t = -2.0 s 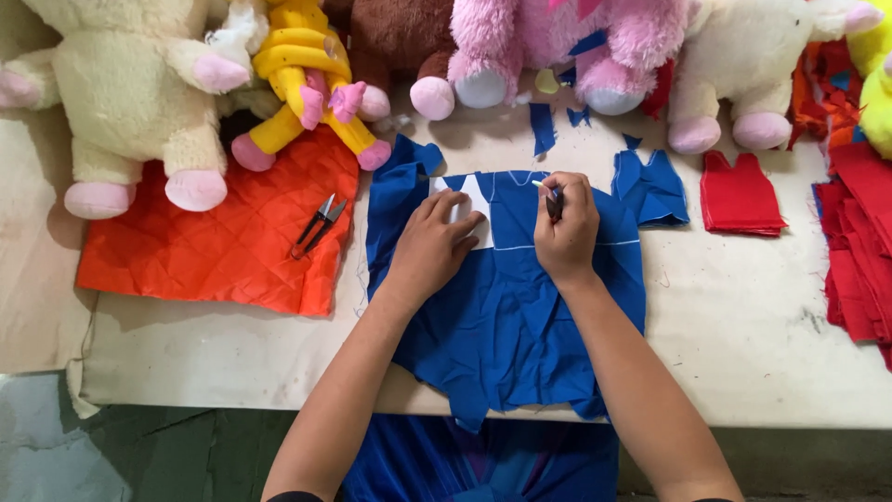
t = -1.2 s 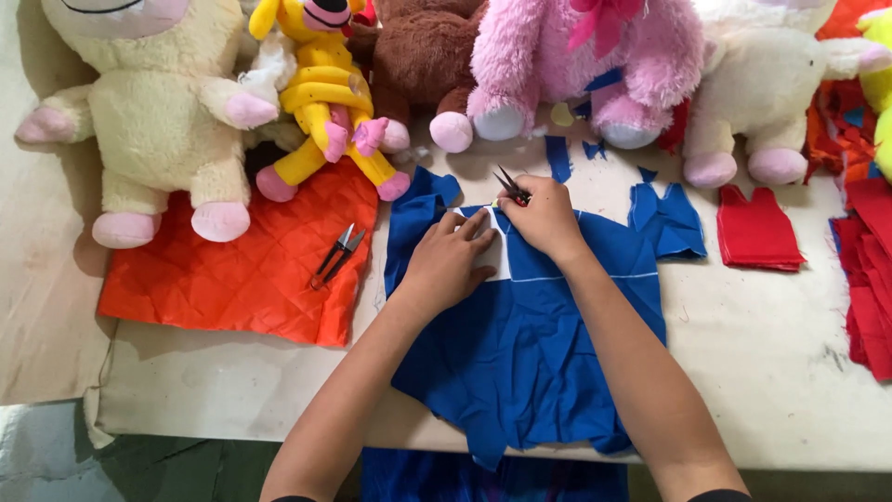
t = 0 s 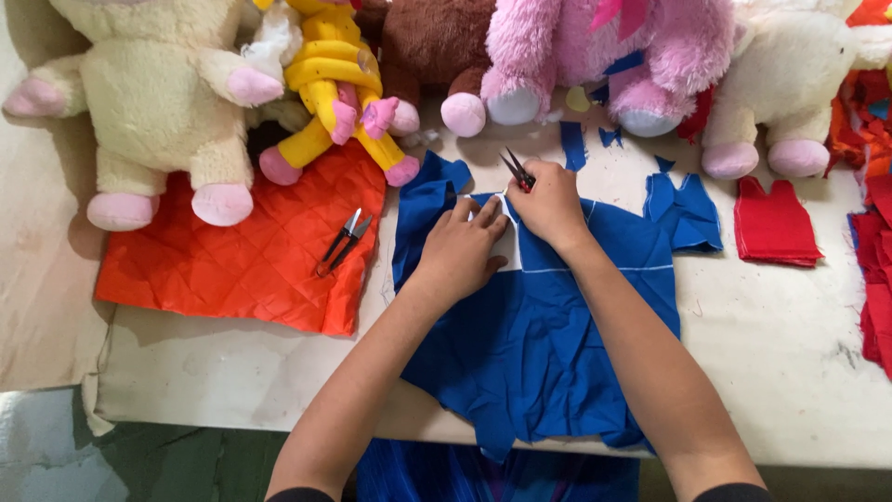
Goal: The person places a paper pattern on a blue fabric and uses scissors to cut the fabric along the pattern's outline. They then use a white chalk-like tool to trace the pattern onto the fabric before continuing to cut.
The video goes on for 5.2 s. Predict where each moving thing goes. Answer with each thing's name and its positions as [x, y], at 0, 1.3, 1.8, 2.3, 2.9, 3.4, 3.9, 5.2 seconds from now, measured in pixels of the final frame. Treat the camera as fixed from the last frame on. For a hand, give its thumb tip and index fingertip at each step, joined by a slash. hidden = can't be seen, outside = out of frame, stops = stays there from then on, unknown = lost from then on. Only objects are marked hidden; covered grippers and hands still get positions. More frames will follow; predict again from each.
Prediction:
dark thread snips with red trim: [519, 172] [559, 185] [555, 187] [494, 172] [521, 153] [513, 158] [513, 158] [477, 175]
pale yellow tailor's chalk: hidden [529, 207] [526, 207] [475, 192] [491, 172] hidden hidden hidden
left hand: [502, 262]/[506, 218] [500, 259]/[505, 226] [493, 264]/[510, 230] [487, 266]/[507, 230] [489, 264]/[509, 230] [493, 262]/[511, 229] [498, 260]/[510, 231] [499, 263]/[506, 240]
right hand: [516, 180]/[521, 192] [538, 207]/[532, 206] [532, 206]/[527, 201] [479, 191]/[480, 190] [497, 172]/[494, 167] [488, 178]/[484, 170] [485, 178]/[486, 171] [475, 192]/[480, 195]

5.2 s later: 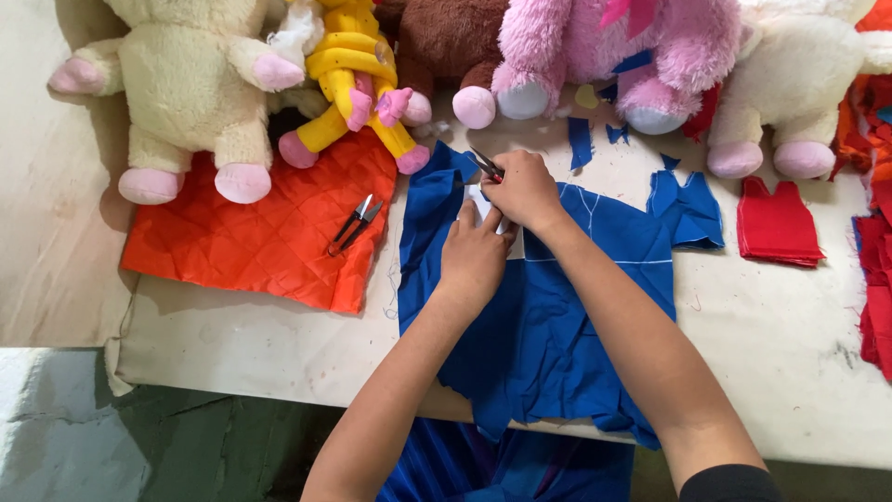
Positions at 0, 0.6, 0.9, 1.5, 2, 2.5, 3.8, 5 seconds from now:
dark thread snips with red trim: [486, 166] [513, 152] [500, 156] [486, 162] [481, 165] [489, 157] [515, 167] [508, 267]
left hand: [504, 252]/[511, 230] [505, 250]/[513, 219] [504, 252]/[512, 223] [505, 250]/[513, 220] [504, 251]/[516, 224] [504, 251]/[515, 224] [506, 250]/[515, 221] [467, 246]/[507, 227]
right hand: [484, 182]/[489, 186] [494, 176]/[490, 172] [486, 179]/[484, 175] [485, 190]/[490, 190] [495, 193]/[499, 195] [499, 177]/[505, 181] [512, 178]/[511, 175] [488, 258]/[490, 255]

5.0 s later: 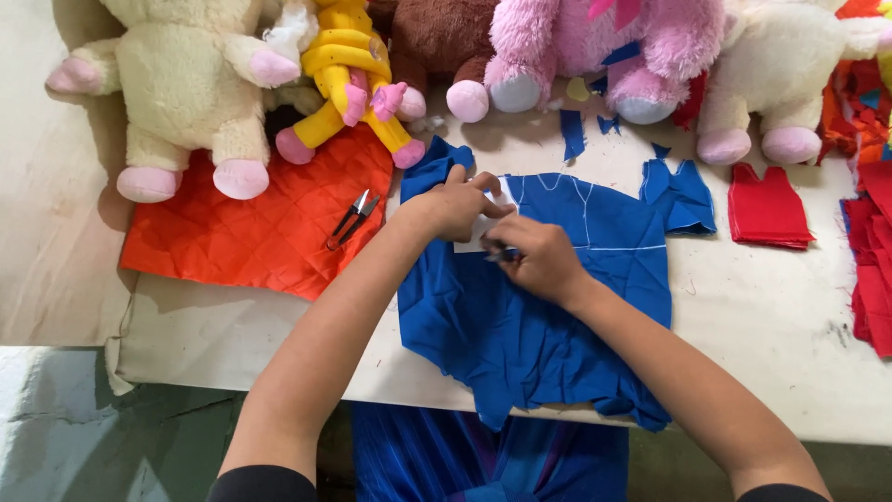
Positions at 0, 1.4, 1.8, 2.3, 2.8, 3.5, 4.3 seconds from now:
dark thread snips with red trim: [503, 254] [535, 254] [579, 205] [496, 217] [423, 227] [424, 233] [436, 182]
pale yellow tailor's chalk: hidden [517, 248] [545, 202] [484, 162] hidden hidden hidden
left hand: [462, 236]/[502, 216] [457, 235]/[505, 216] [470, 233]/[505, 217] [498, 243]/[504, 218] [499, 255]/[503, 241] [492, 247]/[501, 247] [482, 249]/[498, 210]
right hand: [484, 246]/[486, 243] [541, 249]/[529, 248] [547, 203]/[548, 200] [480, 165]/[484, 158] [447, 232]/[448, 237] [444, 231]/[448, 230] [450, 185]/[457, 187]

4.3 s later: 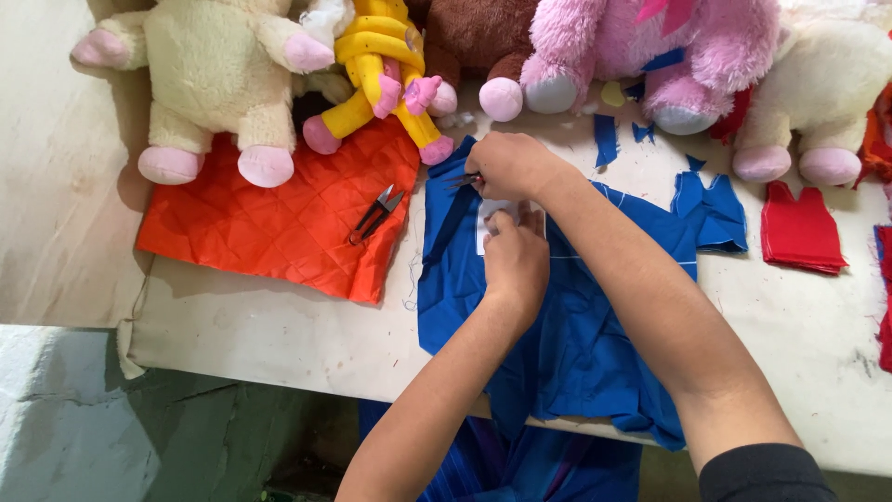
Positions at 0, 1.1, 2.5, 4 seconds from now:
white paper pattern: [502, 215] [502, 215] [546, 205] [620, 140]
dark thread snips with red trim: [467, 180] [529, 132] [578, 202] [653, 211]
pale yellow tailor's chalk: hidden [510, 142] [546, 203] [640, 132]
left hand: [512, 252]/[530, 213] [522, 251]/[535, 210] [555, 188]/[544, 159] [538, 223]/[526, 173]
right hand: [482, 184]/[488, 187] [511, 139]/[515, 134] [548, 203]/[551, 198] [635, 232]/[639, 225]

